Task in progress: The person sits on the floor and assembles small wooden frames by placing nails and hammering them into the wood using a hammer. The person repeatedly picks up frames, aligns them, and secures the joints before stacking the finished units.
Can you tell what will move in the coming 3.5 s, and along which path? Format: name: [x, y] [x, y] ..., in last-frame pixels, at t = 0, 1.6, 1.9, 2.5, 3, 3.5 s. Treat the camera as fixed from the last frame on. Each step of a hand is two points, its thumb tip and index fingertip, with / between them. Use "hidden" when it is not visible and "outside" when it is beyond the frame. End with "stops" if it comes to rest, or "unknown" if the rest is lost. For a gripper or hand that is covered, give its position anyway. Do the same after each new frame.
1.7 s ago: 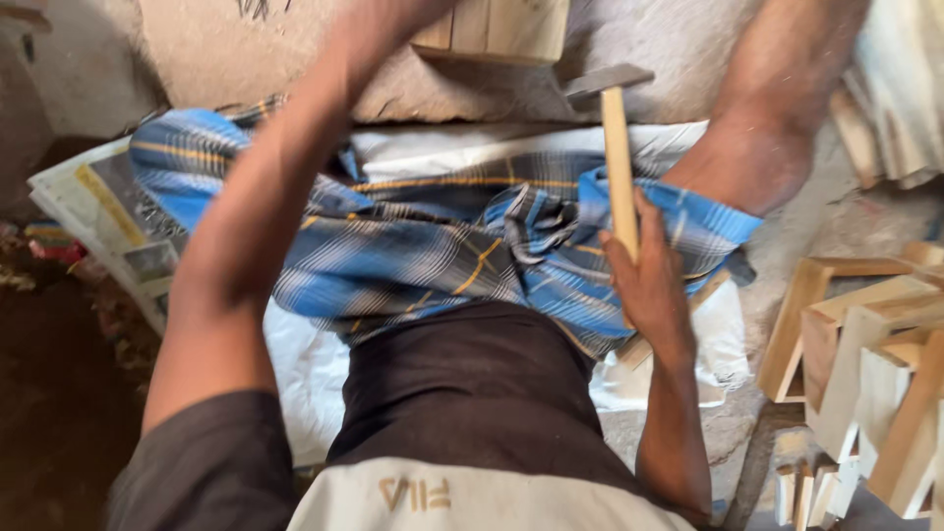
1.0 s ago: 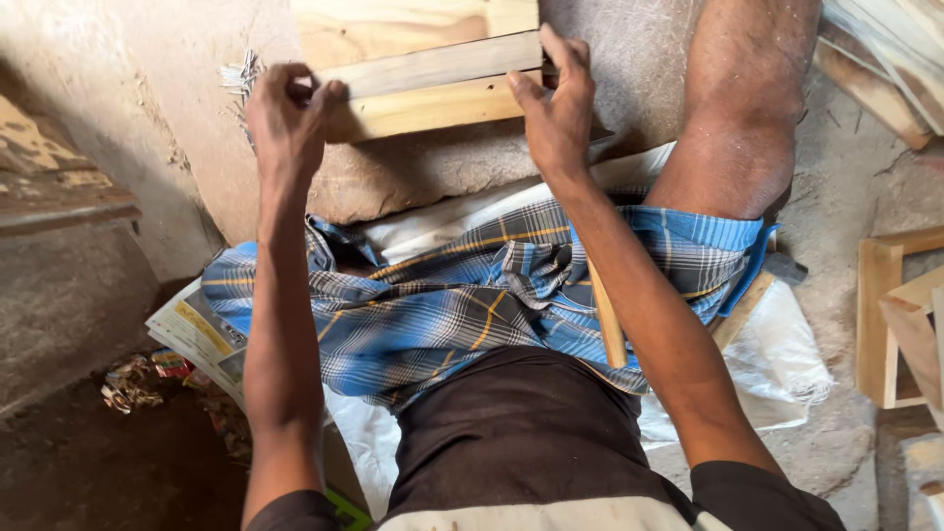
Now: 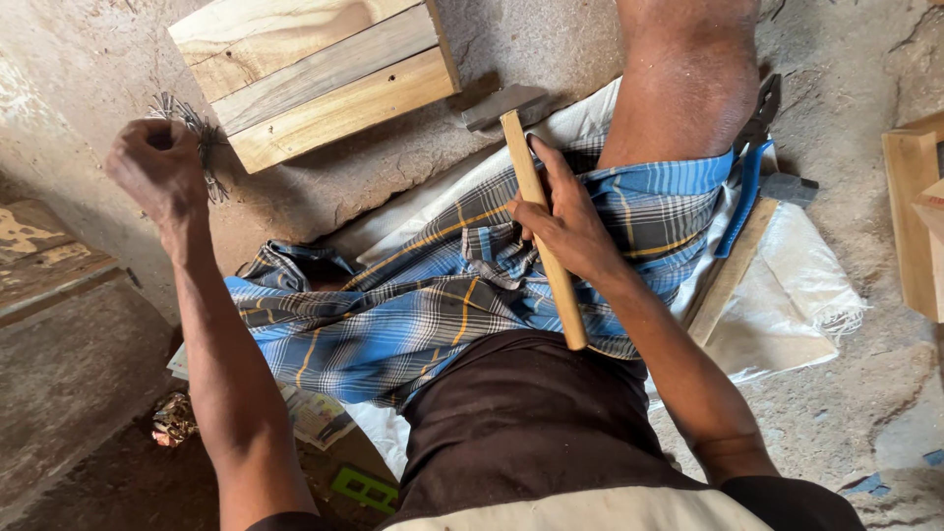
wooden slatted box: [314, 74] [316, 87] [348, 113] [350, 129] [361, 113] [315, 64]
wooden-handled hammer: [540, 218] [508, 200] [542, 221] [492, 185] [541, 250] [541, 250]
left hand: [172, 134]/[174, 125] [296, 95]/[314, 71] [361, 180]/[357, 156] [333, 215]/[329, 194] [316, 241]/[302, 238] [169, 78]/[172, 77]
right hand: [512, 207]/[532, 139] [462, 200]/[478, 124] [496, 228]/[518, 151] [462, 221]/[427, 180] [440, 149]/[473, 93] [392, 41]/[402, 0]

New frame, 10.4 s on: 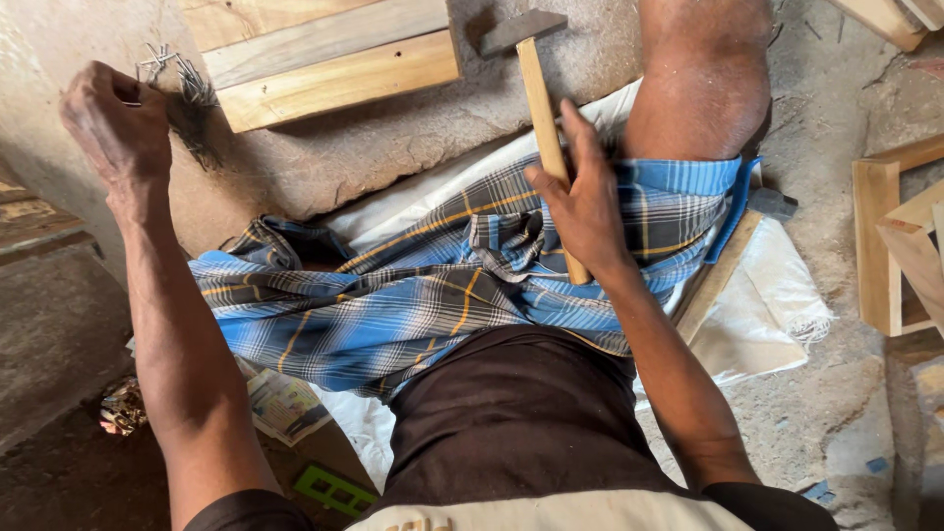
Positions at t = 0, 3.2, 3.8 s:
left hand: [128, 104]/[135, 102] [287, 36]/[286, 32] [168, 99]/[167, 102]
right hand: [528, 171]/[565, 101] [501, 247]/[526, 177] [505, 246]/[538, 177]

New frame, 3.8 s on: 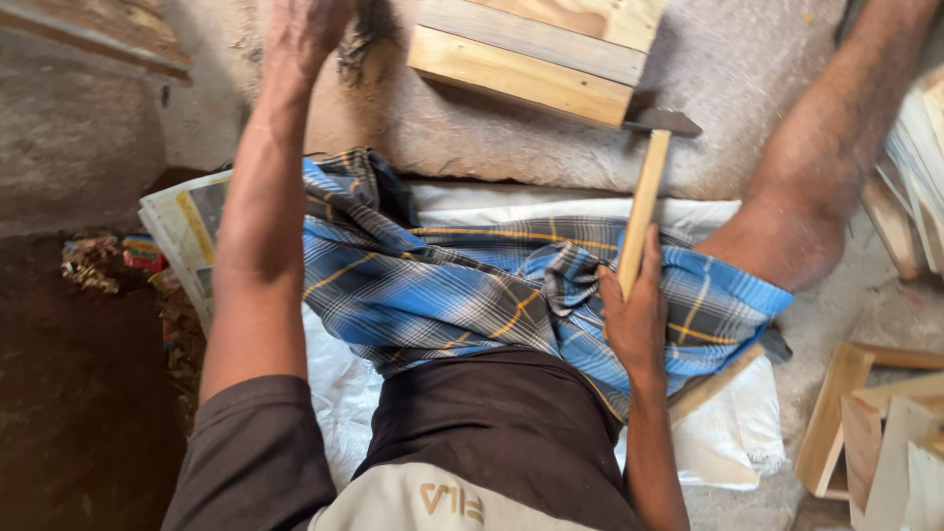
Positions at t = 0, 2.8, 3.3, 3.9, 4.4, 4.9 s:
wooden slatted box: [534, 47] hidden [514, 66] [586, 58] [574, 49] [588, 43]
wooden-handled hammer: [643, 207] [658, 152] [673, 279] [680, 374] stops
right hand: [603, 268]/[659, 223] [642, 235]/[671, 185] [633, 282]/[671, 247] [651, 102]/[681, 68] [649, 99]/[667, 95] [661, 95]/[668, 101]

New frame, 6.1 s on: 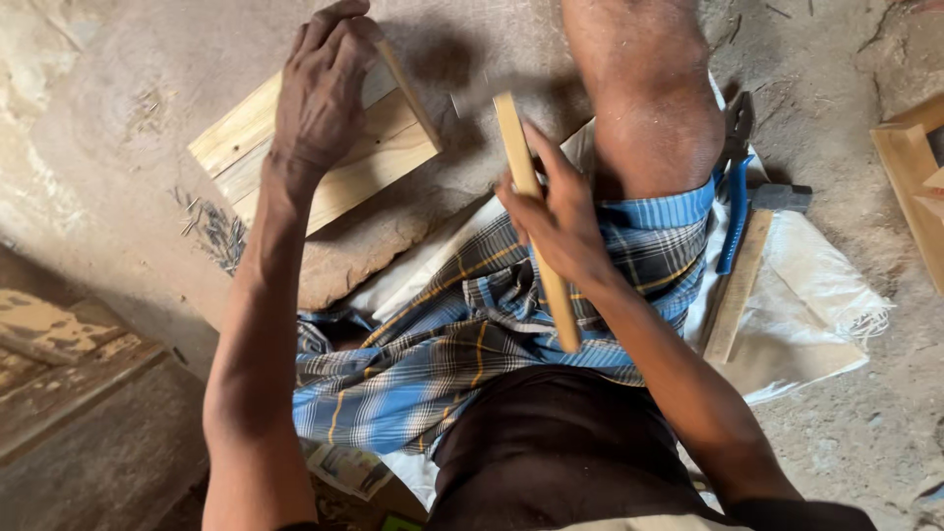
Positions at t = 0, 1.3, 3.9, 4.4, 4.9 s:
wooden slatted box: [313, 140] [269, 145] hidden [301, 148] [309, 148]
wooden-handled hammer: [535, 218] [526, 244] [385, 111] [381, 147] [487, 220]
left hand: [366, 57]/[374, 45] [413, 120]/[427, 113] unknown
right hand: [501, 194]/[523, 125] [498, 214]/[520, 149] [444, 156]/[441, 103] [458, 200]/[432, 155] [498, 265]/[515, 187]

